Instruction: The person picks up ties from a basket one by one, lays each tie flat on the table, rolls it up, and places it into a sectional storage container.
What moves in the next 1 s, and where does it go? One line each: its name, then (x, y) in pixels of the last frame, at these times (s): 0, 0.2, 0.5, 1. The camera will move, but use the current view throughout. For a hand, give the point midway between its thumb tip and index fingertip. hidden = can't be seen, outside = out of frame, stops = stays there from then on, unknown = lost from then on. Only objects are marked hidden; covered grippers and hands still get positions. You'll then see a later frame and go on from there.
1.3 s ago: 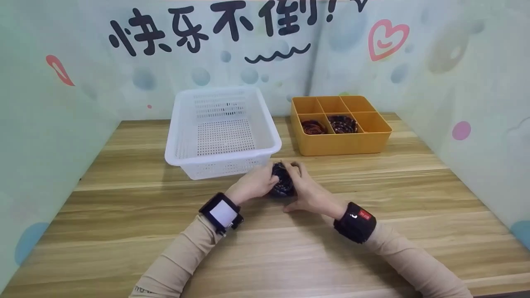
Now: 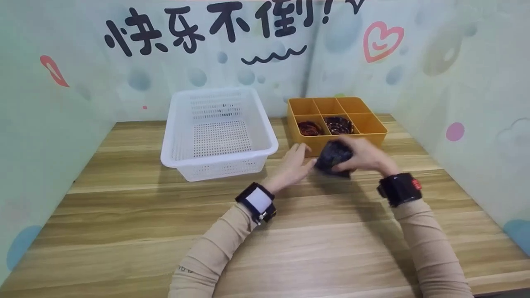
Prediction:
rolled dark navy patterned tie: (334, 158) (370, 118) (381, 106) (365, 119)
left hand: (311, 150) (314, 139) stops
right hand: (331, 149) (367, 112) (383, 98) (364, 113)

